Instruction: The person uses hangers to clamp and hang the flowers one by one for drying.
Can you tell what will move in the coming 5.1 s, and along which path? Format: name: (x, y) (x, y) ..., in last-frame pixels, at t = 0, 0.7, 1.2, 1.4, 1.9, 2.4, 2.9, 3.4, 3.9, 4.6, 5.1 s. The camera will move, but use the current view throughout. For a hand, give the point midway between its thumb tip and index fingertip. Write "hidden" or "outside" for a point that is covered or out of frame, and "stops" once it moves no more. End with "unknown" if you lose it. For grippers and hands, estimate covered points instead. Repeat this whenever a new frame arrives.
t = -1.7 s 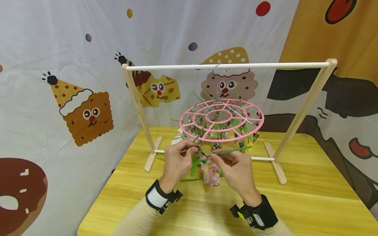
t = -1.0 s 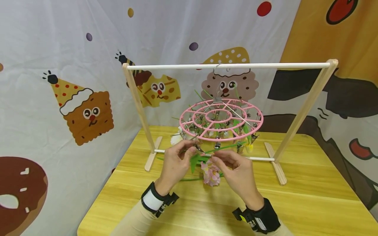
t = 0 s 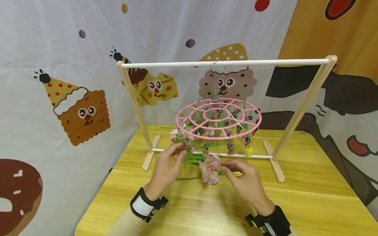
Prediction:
large pale pink flower: (210, 170) (210, 170) (210, 170) (210, 170) (209, 172) (204, 176) (208, 176) (204, 175) (204, 176) (206, 176) (217, 176)
left hand: (190, 149) (181, 164) (193, 178) (196, 175) (198, 169) (198, 170) (205, 174) (208, 178) (209, 181) (208, 181) (199, 181)
right hand: (224, 168) (228, 172) (225, 173) (223, 173) (216, 171) (208, 171) (207, 170) (207, 173) (211, 180) (214, 182) (224, 181)

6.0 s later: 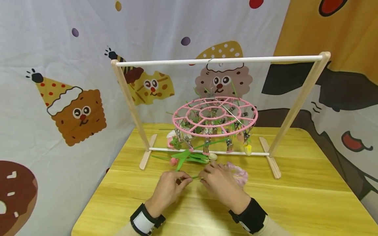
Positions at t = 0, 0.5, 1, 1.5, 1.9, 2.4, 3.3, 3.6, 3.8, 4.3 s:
large pale pink flower: (237, 174) (244, 173) (251, 161) (227, 174) (228, 182) (219, 181) (208, 180) (207, 176) (206, 175) (201, 171)
left hand: (194, 182) (192, 179) (193, 176) (205, 159) (208, 155) (205, 147) (208, 145) (207, 148) (205, 148) (199, 145)
right hand: (203, 182) (209, 177) (222, 169) (226, 165) (226, 163) (224, 157) (223, 151) stops

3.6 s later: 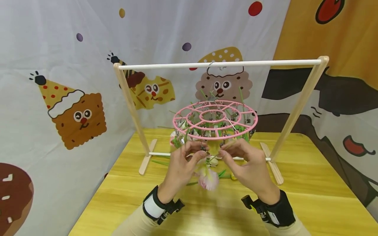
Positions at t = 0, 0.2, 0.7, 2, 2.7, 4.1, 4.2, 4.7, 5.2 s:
large pale pink flower: (208, 179) (208, 180) (202, 175) (202, 171) (194, 168) (181, 161) stops
yellow tulip: (221, 174) (221, 174) (221, 174) (221, 174) (221, 174) (214, 177) (214, 177) (213, 185) (225, 185)
left hand: (208, 151) (206, 150) (200, 147) (203, 147) (199, 145) (193, 173) (197, 178) (205, 188) (203, 191)
right hand: (225, 153) (226, 153) (224, 152) (223, 153) (220, 158) (216, 178) (215, 180) (217, 189) (228, 188)

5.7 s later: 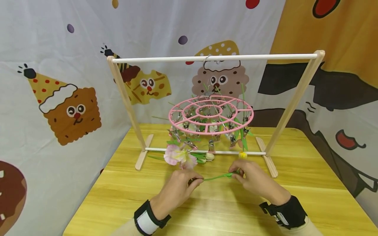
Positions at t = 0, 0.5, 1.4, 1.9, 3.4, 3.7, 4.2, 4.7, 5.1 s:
yellow tulip: (229, 174) (234, 170) (234, 163) (236, 158) (220, 153) (215, 154) (211, 153) (207, 153) (207, 152)
left hand: (205, 182) (210, 177) (209, 157) (204, 150) (211, 141) (209, 143) (205, 144) (195, 146) (197, 146)
right hand: (233, 177) (225, 174) (230, 166) (237, 163) (232, 146) (229, 146) (224, 149) (221, 151) (221, 151)

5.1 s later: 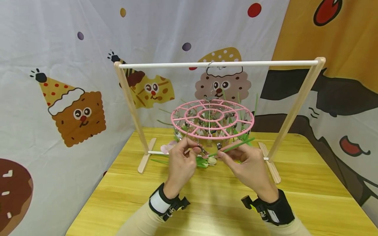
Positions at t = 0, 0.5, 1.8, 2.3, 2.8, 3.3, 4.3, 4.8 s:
yellow tulip: (209, 155) (213, 154) (204, 157) (195, 163) stops
white tulip: (201, 163) (201, 163) (201, 163) (201, 163) (201, 163) (197, 167) (205, 178) (215, 184)
left hand: (199, 149) (202, 149) (199, 146) (181, 155) (163, 157) (169, 167) (186, 186) (194, 188)
right hand: (223, 155) (223, 154) (224, 159) (223, 169) (213, 177) (206, 180) (197, 188) (200, 189)

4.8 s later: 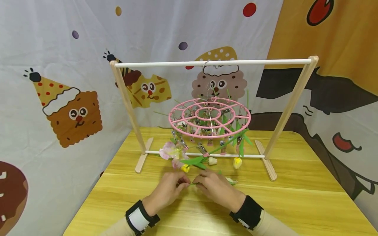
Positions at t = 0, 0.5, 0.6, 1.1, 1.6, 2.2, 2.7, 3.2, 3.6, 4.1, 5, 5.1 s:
white tulip: (211, 182) (217, 180) (218, 178) (225, 173) (227, 174) (230, 175) (223, 169) (218, 168) (210, 171) (201, 169) stops
left hand: (192, 186) (192, 182) (191, 179) (193, 156) (209, 140) (197, 138) (186, 133) (179, 143) (193, 153) (195, 141) (199, 146) (197, 146)
right hand: (197, 187) (202, 182) (204, 180) (212, 175) (215, 172) (221, 167) (222, 160) (222, 158) (216, 161) (211, 157) (215, 153) (215, 152)

